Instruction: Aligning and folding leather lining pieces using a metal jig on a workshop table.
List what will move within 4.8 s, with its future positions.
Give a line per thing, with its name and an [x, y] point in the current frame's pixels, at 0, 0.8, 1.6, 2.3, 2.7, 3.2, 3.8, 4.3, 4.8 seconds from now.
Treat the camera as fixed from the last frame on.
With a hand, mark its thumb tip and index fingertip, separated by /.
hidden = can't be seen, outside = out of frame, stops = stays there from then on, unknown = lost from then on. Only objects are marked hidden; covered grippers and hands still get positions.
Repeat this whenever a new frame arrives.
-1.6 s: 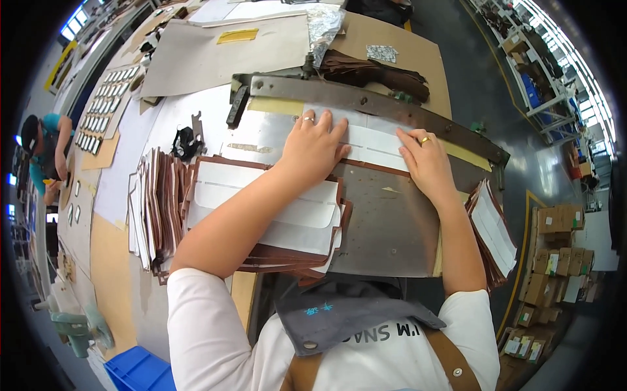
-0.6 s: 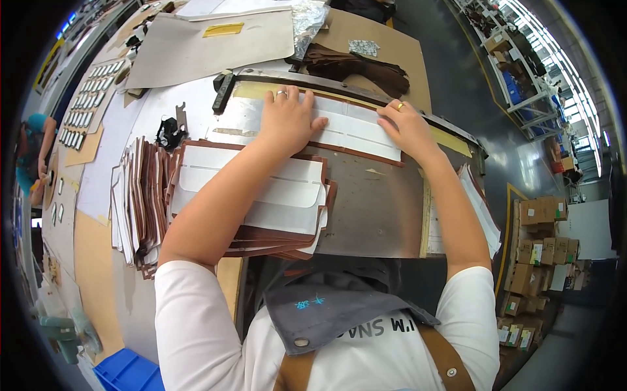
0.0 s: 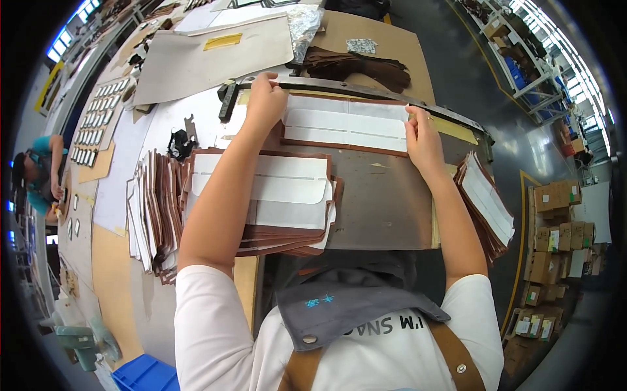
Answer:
brown leather piece with white lining: [346, 124] [479, 190] [488, 193] stops
brown leather piece with white lining: [261, 190] [261, 190] [322, 128] [345, 126] [348, 125] [349, 130] [352, 128] [350, 140] [350, 142]
left hand: [278, 87]/[278, 77] [292, 68]/[289, 57] [300, 70]/[299, 60] [315, 126]/[310, 103] [314, 123]/[311, 101] [314, 127]/[313, 107] [312, 118]/[303, 97] [309, 103]/[296, 88] [316, 96]/[309, 99]
right hand: [407, 125]/[408, 112] [510, 203]/[510, 197] [378, 104]/[375, 98] [389, 129]/[391, 115] [388, 131]/[388, 115] [392, 138]/[388, 121] [317, 105]/[309, 96] [358, 118]/[364, 113] [360, 121]/[367, 119]

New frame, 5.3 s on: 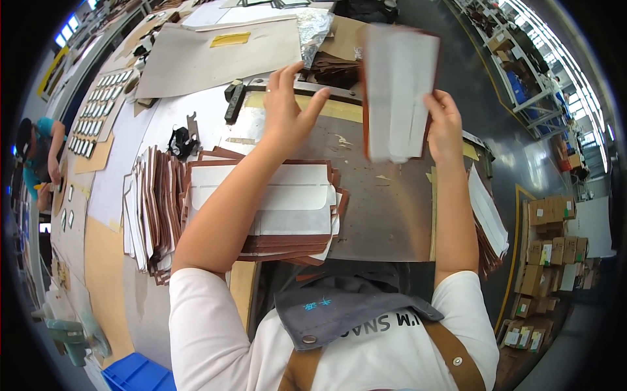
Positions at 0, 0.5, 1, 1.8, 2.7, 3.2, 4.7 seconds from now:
brown leather piece with white lining: [398, 95] [347, 128] [350, 129] [350, 130] [353, 136] [359, 135] [489, 212]
left hand: [327, 95]/[310, 73] [327, 141]/[331, 122] [334, 140]/[340, 121] [334, 141]/[341, 124] [335, 129]/[322, 101] [307, 104]/[295, 87] [305, 76]/[303, 58]
right hand: [419, 99]/[417, 99] [387, 135]/[383, 128] [386, 140]/[386, 125] [366, 123]/[363, 107] [392, 128]/[394, 125] [418, 141]/[420, 128] [334, 152]/[326, 148]

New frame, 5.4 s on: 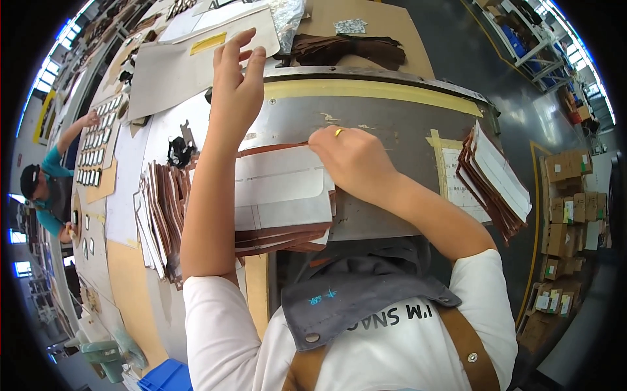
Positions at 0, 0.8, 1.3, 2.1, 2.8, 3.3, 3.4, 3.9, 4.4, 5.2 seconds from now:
brown leather piece with white lining: [260, 188] [343, 109] [346, 107] [344, 109] [347, 121] [332, 108] [330, 108] [334, 104] [327, 110] [340, 116]
left hand: [260, 50]/[254, 33] [305, 116]/[302, 92] [309, 113]/[307, 89] [311, 115]/[311, 95] [305, 96]/[294, 75] [319, 111]/[319, 90] [317, 121]/[316, 102] [321, 119]/[320, 96] [323, 120]/[319, 98] [315, 110]/[292, 88]
right hand: [316, 148]/[317, 144] [387, 108]/[386, 95] [389, 111]/[387, 94] [361, 94]/[353, 81] [355, 101]/[361, 92] [367, 133]/[365, 147] [369, 126]/[366, 135] [378, 110]/[371, 93] [377, 112]/[372, 98] [373, 100]/[370, 94]

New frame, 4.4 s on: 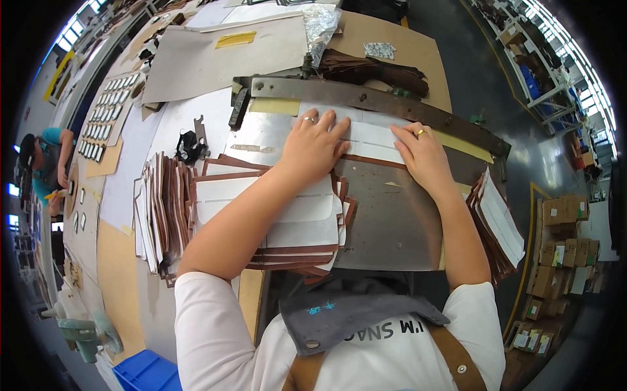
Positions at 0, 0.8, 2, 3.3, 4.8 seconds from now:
brown leather piece with white lining: [355, 135] [365, 142] [503, 213] [503, 220] [503, 220]
brown leather piece with white lining: [266, 210] [266, 210] [266, 210] [269, 204] [368, 137]
left hand: [346, 142]/[346, 120] [340, 131]/[321, 103] [296, 86]/[298, 79] [306, 71]/[309, 59] [336, 135]/[334, 108]
right hand: [399, 144]/[397, 129] [397, 132]/[396, 125] [548, 240]/[554, 235] [332, 164]/[332, 162] [412, 146]/[412, 129]

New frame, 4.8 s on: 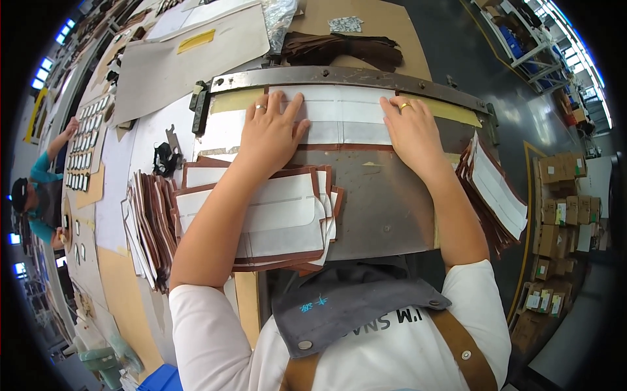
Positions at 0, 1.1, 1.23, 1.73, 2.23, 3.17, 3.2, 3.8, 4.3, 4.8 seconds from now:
brown leather piece with white lining: [338, 117] [341, 122] [343, 124] [347, 129] [339, 136] [341, 151] [338, 148] [324, 105] [329, 105] [374, 107]
left hand: [304, 121]/[297, 93] [304, 132]/[296, 105] [309, 129]/[287, 98] [312, 133]/[286, 104] [291, 99]/[289, 98] [298, 98]/[298, 104] [297, 96]/[297, 103] [250, 83]/[251, 84] [249, 85]/[251, 82] [243, 77]/[250, 74]
right hand: [388, 119]/[386, 101] [313, 99]/[304, 85] [295, 97]/[285, 86] [324, 103]/[320, 97] [345, 111]/[344, 104] [313, 89]/[314, 88] [318, 89]/[319, 88] [389, 91]/[389, 83] [393, 86]/[394, 79] [336, 25]/[314, 26]

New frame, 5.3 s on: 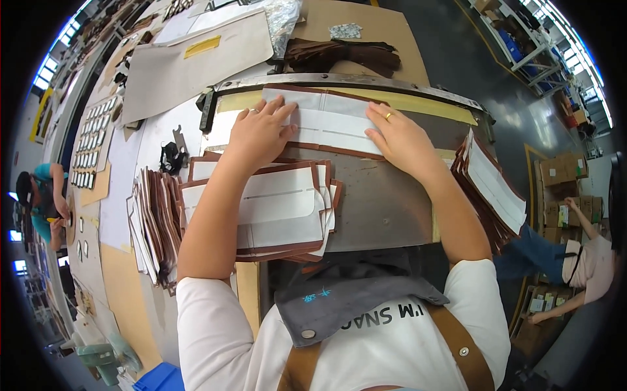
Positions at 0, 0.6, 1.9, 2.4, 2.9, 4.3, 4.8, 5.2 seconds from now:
brown leather piece with white lining: [323, 121] [337, 113] [341, 120] [335, 121] [377, 115] [503, 184] stops
brown leather piece with white lining: [252, 208] [252, 208] [252, 208] [252, 208] [252, 208] [254, 208] [256, 212] [318, 130]
left hand: [292, 125]/[293, 104] [310, 125]/[305, 99] [313, 121]/[298, 92] [308, 120]/[286, 93] [281, 93]/[267, 76] [279, 82]/[271, 65] [268, 73]/[263, 56] [274, 86]/[273, 74]
right hand: [373, 129]/[371, 112] [384, 116]/[382, 98] [322, 104]/[314, 95] [381, 112]/[387, 105] [437, 115]/[437, 107] [311, 167]/[313, 160] [303, 177]/[306, 170] [376, 97]/[379, 94]

